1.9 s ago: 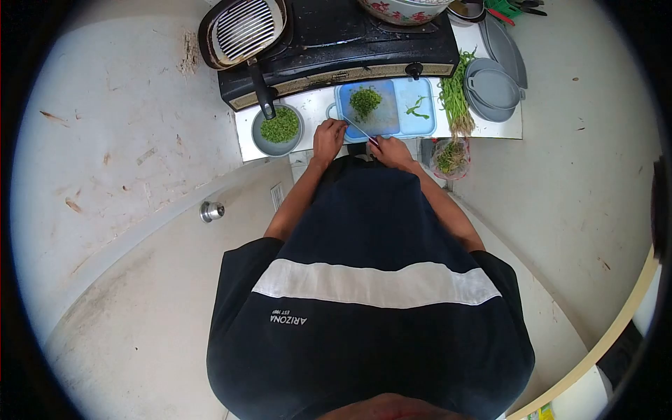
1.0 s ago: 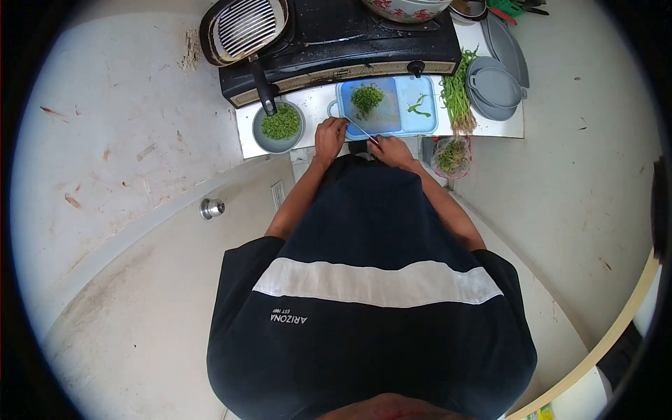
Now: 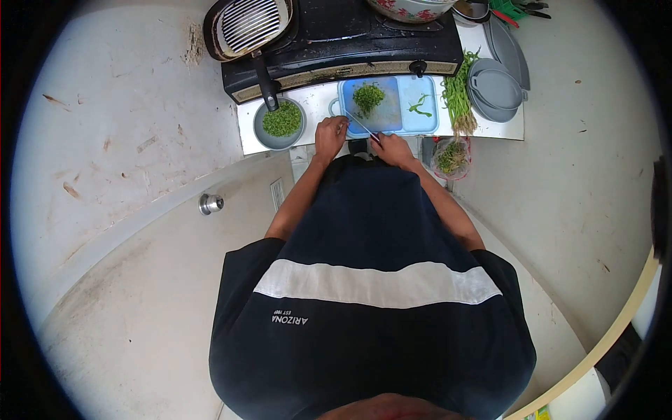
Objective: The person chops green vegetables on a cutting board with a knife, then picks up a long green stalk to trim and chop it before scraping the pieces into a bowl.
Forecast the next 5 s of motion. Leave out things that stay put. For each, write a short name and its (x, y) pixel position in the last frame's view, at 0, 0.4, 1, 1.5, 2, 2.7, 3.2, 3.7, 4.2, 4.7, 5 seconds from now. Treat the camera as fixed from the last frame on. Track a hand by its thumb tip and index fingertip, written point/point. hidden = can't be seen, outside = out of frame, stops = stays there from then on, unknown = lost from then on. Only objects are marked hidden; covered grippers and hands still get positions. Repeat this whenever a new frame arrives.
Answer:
knife with red handle: (366, 129) (364, 132) (366, 131) (367, 133) (370, 131) (371, 125) (378, 126) (381, 130) (376, 129) (371, 119) (380, 120)
left hand: (347, 125)/(348, 122) (348, 130)/(349, 126) (346, 136)/(349, 123) (348, 138)/(351, 124) (352, 136)/(354, 122) (350, 128)/(346, 112) (358, 126)/(361, 110) (362, 132)/(366, 112) (352, 127)/(352, 106) (346, 126)/(340, 109) (357, 124)/(358, 106)
right hand: (371, 141)/(380, 142) (366, 143)/(376, 143) (370, 143)/(379, 144) (370, 145)/(380, 145) (374, 145)/(383, 146) (378, 140)/(387, 141) (385, 141)/(394, 139) (387, 143)/(394, 140) (384, 143)/(393, 142) (378, 134)/(389, 135) (382, 129)/(391, 131)

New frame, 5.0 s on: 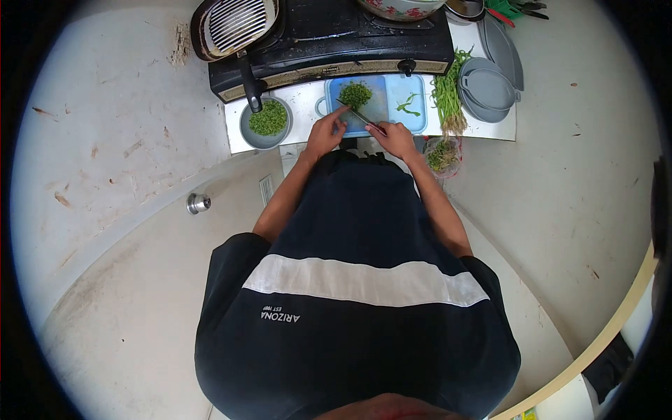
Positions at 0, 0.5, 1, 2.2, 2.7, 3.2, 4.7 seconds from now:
knife with red handle: (366, 120) (370, 123) (360, 118) (454, 134) (453, 141) (451, 136) (449, 132)
left hand: (343, 124)/(344, 105) (340, 115)/(340, 95) (327, 130)/(323, 107) (398, 109)/(404, 103) (397, 109)/(400, 106) (395, 108)/(399, 104) (406, 110)/(410, 107)
right hand: (368, 129)/(378, 131) (376, 137)/(384, 138) (368, 132)/(378, 130) (452, 138)/(451, 150) (453, 150)/(450, 161) (451, 144)/(447, 153) (450, 142)/(447, 151)

